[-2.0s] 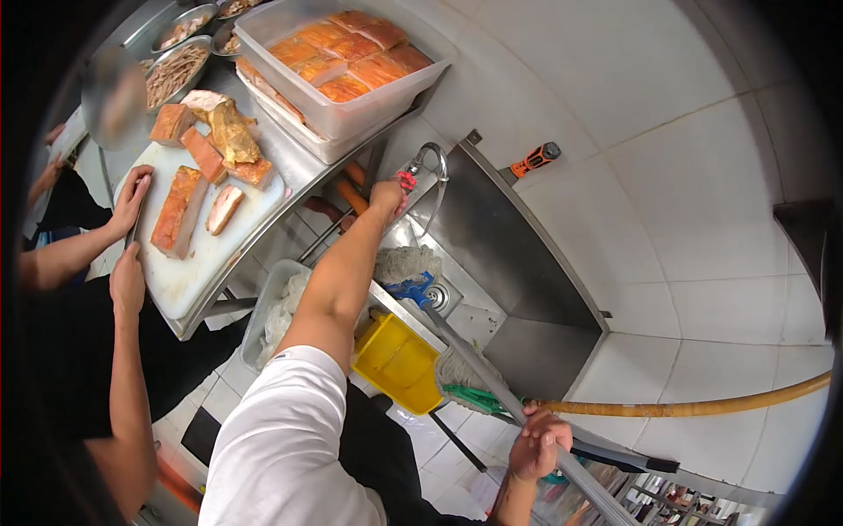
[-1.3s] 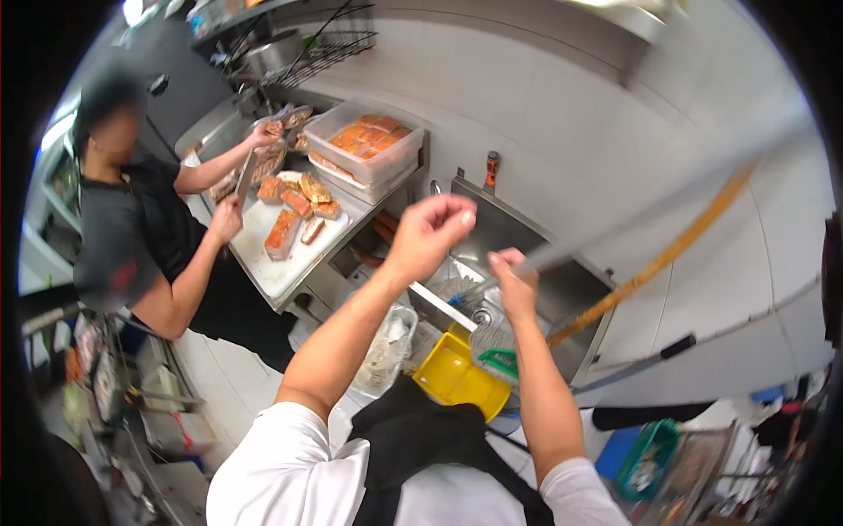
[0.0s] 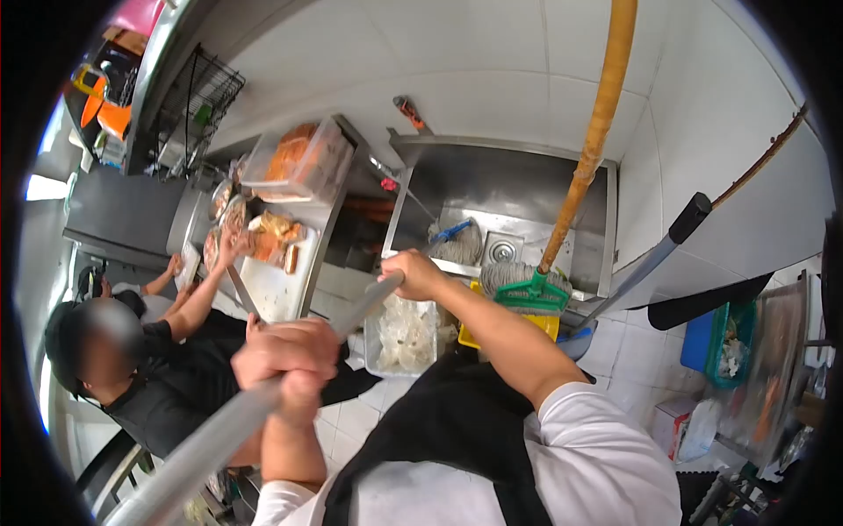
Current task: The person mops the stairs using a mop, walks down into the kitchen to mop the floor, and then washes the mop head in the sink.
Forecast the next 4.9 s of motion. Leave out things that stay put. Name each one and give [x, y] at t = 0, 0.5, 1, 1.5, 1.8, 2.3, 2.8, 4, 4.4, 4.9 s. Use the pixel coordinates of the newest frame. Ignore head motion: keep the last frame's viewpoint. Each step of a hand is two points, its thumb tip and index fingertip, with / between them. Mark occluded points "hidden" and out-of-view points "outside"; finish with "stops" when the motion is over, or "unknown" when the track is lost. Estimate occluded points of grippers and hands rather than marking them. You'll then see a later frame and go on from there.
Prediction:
mop with metal handle and blue clamp: [387, 285] [371, 282] [381, 273] [384, 270] [328, 310] [320, 319] [322, 301] [296, 309] [326, 275] [349, 262]
left hand: [289, 374]/[299, 362] [252, 366]/[261, 358] [271, 328]/[279, 335] [268, 350]/[274, 341] [118, 518]/[126, 493] [119, 469]/[136, 475] [108, 482]/[124, 449] [106, 468]/[116, 441] [160, 397]/[171, 374] [230, 330]/[242, 322]
right hand: [383, 281]/[388, 275] [368, 281]/[381, 277] [376, 273]/[386, 267] [376, 269]/[385, 264] [340, 315]/[343, 302] [331, 324]/[337, 308] [334, 303]/[342, 293] [315, 320]/[318, 304] [344, 287]/[351, 279] [362, 270]/[370, 265]

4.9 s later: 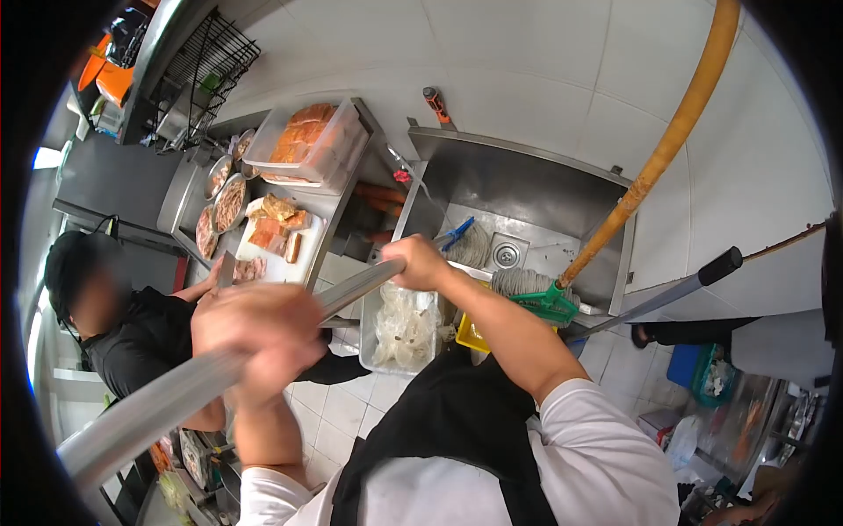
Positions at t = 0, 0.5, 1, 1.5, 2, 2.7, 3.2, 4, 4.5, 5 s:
mop with metal handle and blue clamp: [385, 271] [378, 268] [394, 270] [395, 270] [388, 264] [404, 270] [400, 269] [385, 278] [379, 273] [405, 266]
left hand: [280, 377]/[285, 358] [275, 338]/[280, 323] [337, 307]/[339, 302] [333, 325]/[337, 320] [300, 340]/[300, 325] [358, 297]/[350, 300] [356, 280]/[352, 287] [282, 433]/[288, 400] [245, 377]/[254, 358] [351, 303]/[348, 303]
right hand: [382, 271]/[390, 266] [383, 264]/[392, 258] [394, 265]/[402, 261] [385, 262]/[397, 262] [379, 268]/[389, 263] [395, 260]/[405, 258] [393, 263]/[398, 259] [380, 275]/[383, 269] [373, 274]/[379, 266] [398, 254]/[403, 252]

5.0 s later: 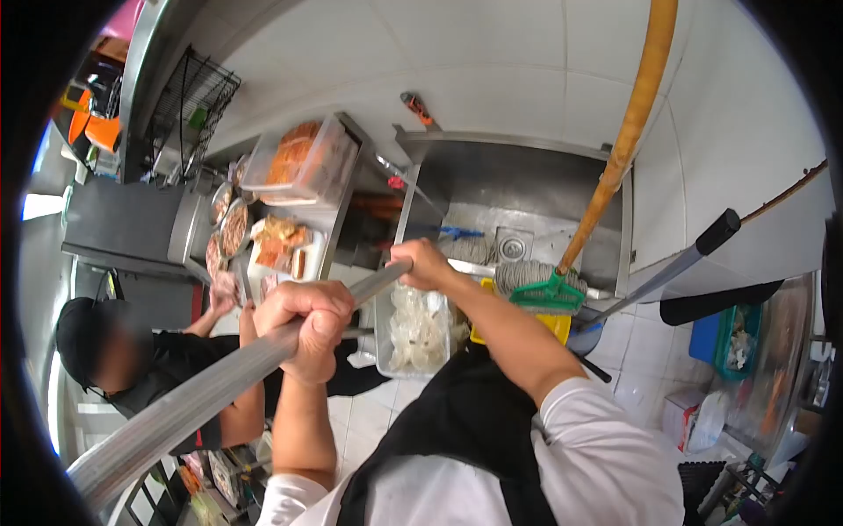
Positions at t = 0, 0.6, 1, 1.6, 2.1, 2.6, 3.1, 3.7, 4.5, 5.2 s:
mop with metal handle and blue clamp: [393, 271] [394, 272] [363, 283] [373, 275] [338, 312] [322, 339] [335, 323] [364, 315] [355, 318] [317, 365]
left hand: [323, 311]/[324, 312] [326, 300]/[328, 299] [256, 429]/[251, 418] [255, 324]/[262, 328] [144, 504]/[151, 477] outside/[170, 510] [189, 510]/[212, 482] [291, 409]/[297, 398] [203, 501]/[216, 461] outside
right hand: [393, 259]/[398, 256] [395, 263]/[399, 258] [363, 284]/[373, 280] [375, 283]/[381, 271] [339, 319]/[348, 304] [311, 333]/[337, 324] [334, 302]/[356, 300] [359, 299]/[375, 296] [359, 310]/[366, 301] [324, 349]/[333, 343]

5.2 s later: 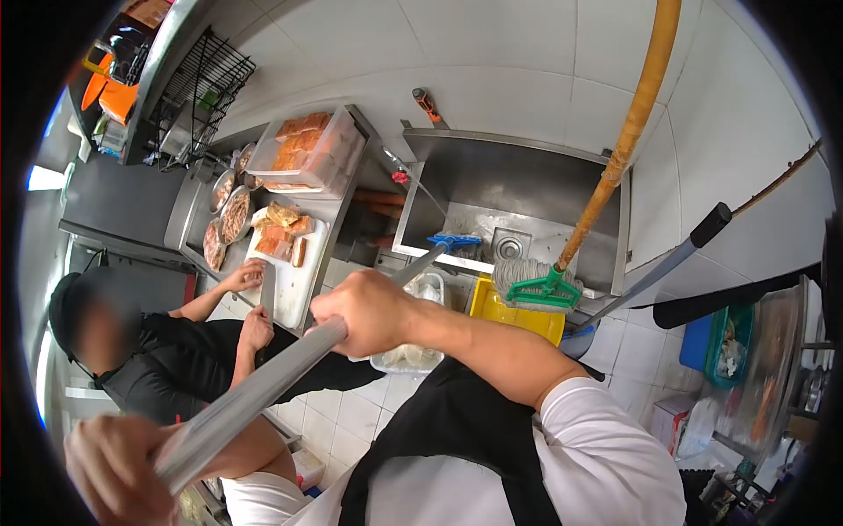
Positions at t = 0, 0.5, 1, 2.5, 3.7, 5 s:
mop with metal handle and blue clamp: [329, 333] [361, 281] [372, 283] [400, 265] [385, 275] [333, 320]
left hand: outside/[131, 521] [195, 429]/[202, 402] [221, 398]/[244, 396] [347, 322]/[342, 312] [239, 446]/[259, 416] [143, 517]/[142, 483]
right hand: [330, 326]/[340, 319] [355, 277]/[369, 273] [372, 283]/[379, 277] [394, 257]/[404, 255] [376, 275]/[384, 268] [331, 319]/[338, 310]

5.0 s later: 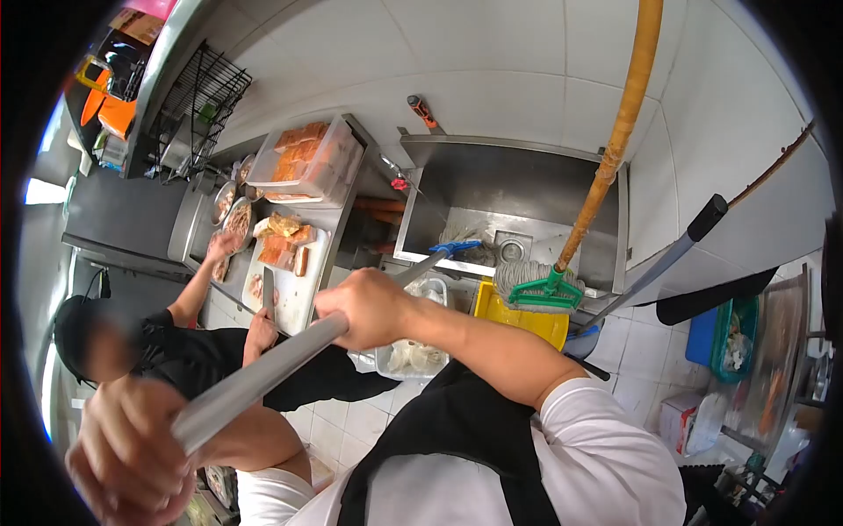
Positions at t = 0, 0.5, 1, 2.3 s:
mop with metal handle and blue clamp: [332, 326] [343, 305] [351, 325] [370, 304]
left hand: [148, 516]/[148, 484] [174, 477]/[165, 455] outside/[196, 523] [194, 450]/[195, 433]
right hand: [332, 326]/[339, 317] [339, 302]/[351, 296] [354, 329]/[356, 317] [363, 307]/[369, 296]

